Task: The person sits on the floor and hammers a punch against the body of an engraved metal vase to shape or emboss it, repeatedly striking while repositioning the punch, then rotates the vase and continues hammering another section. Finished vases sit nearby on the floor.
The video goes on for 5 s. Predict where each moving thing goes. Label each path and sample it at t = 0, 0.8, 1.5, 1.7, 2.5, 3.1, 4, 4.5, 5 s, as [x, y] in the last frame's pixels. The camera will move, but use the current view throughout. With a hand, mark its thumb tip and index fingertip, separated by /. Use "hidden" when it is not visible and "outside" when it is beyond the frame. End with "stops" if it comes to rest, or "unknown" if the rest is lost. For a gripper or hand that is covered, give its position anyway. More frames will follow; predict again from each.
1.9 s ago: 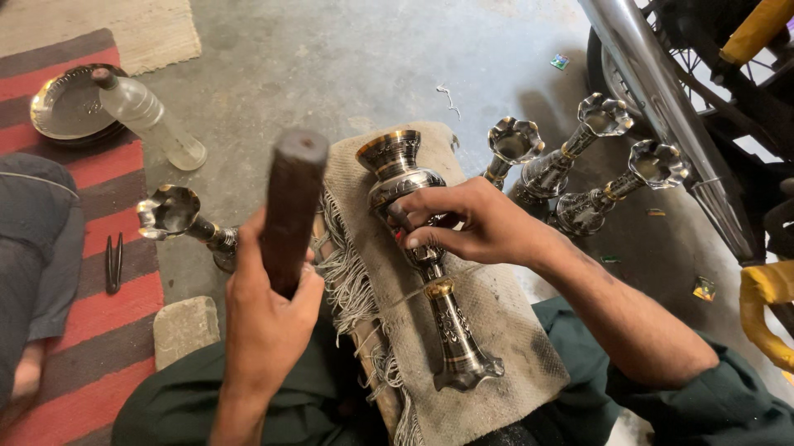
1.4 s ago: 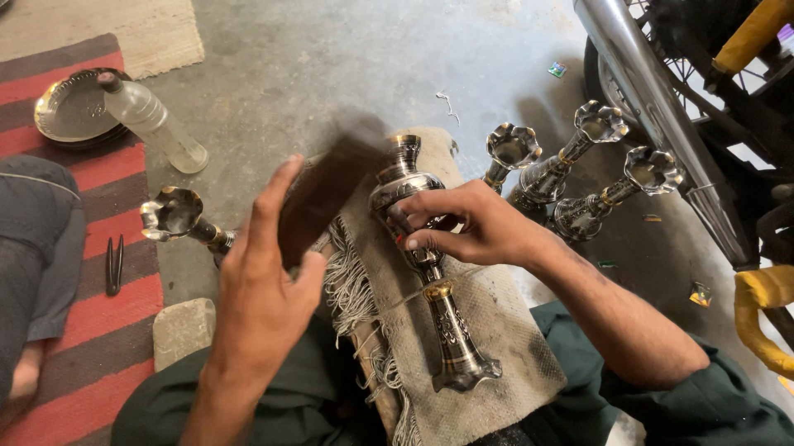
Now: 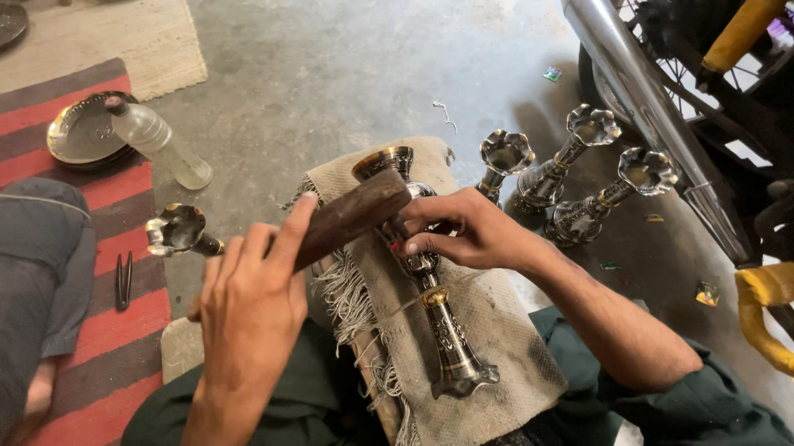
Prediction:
dark wooden mallet stick: [316, 235] [314, 225] [281, 258] [304, 254] [317, 212] [312, 203] [327, 256] [351, 225] [348, 236]
small metal punch: [399, 232] [394, 235] [403, 217] [398, 221] [396, 223] [395, 223] [420, 239] [413, 236] [413, 240]
left hand: [294, 268]/[300, 191] [298, 272]/[308, 195] [330, 290]/[307, 255] [315, 295]/[293, 250] [308, 250]/[312, 171] [303, 260]/[307, 182] [311, 304]/[304, 236] [312, 270]/[344, 185] [319, 271]/[341, 181]
right hand: [407, 249]/[395, 223] [405, 254]/[393, 235] [411, 238]/[395, 206] [405, 243]/[391, 204] [404, 243]/[398, 218] [402, 241]/[388, 211] [424, 256]/[415, 219] [415, 256]/[410, 227] [416, 255]/[404, 222]

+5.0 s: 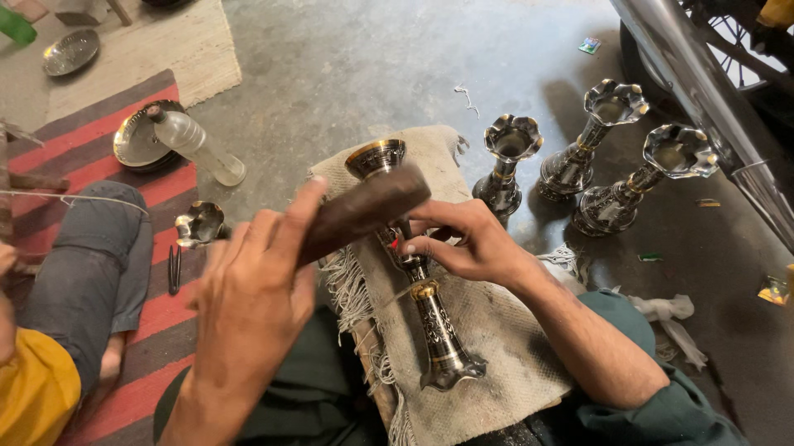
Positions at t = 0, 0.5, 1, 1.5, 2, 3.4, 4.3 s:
dark wooden mallet stick: [329, 230] [313, 233] [314, 221] [289, 291] [337, 390] [322, 306] [306, 237]
small metal punch: [406, 233] [404, 235] [399, 231] [457, 189] [501, 213] [414, 233] [410, 234]
left hand: [305, 264]/[315, 177] [296, 265]/[310, 184] [284, 269]/[305, 189] [279, 339]/[271, 276] [459, 387]/[461, 345] [331, 337]/[309, 284] [297, 264]/[283, 190]
right hand: [409, 248]/[396, 215] [408, 249]/[400, 226] [406, 251]/[397, 236] [453, 202]/[451, 187] [496, 225]/[495, 193] [417, 249]/[406, 219] [415, 247]/[402, 216]

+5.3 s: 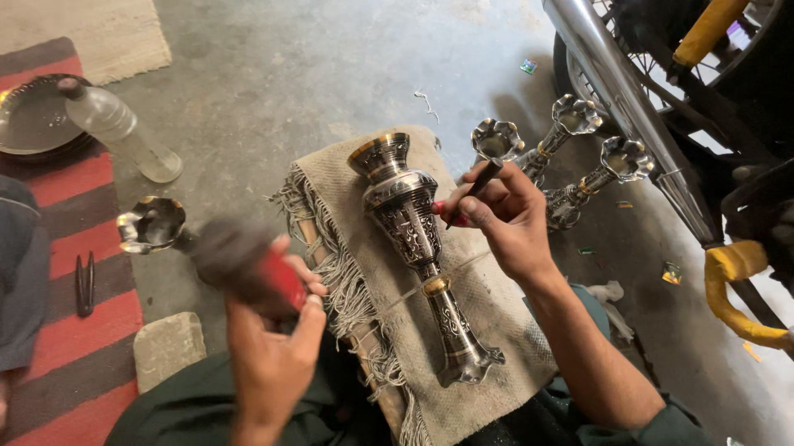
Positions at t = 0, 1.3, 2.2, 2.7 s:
dark wooden mallet stick: [254, 275] [313, 191] [303, 187] [323, 174]
small metal punch: [475, 190] [427, 216] [424, 209] [422, 211]
left hand: [318, 295]/[277, 242] [304, 212]/[347, 131] [301, 200]/[340, 116] [302, 211]/[325, 124]
right hand: [460, 204]/[463, 178] [420, 229]/[423, 192] [417, 229]/[419, 190] [416, 230]/[414, 194]

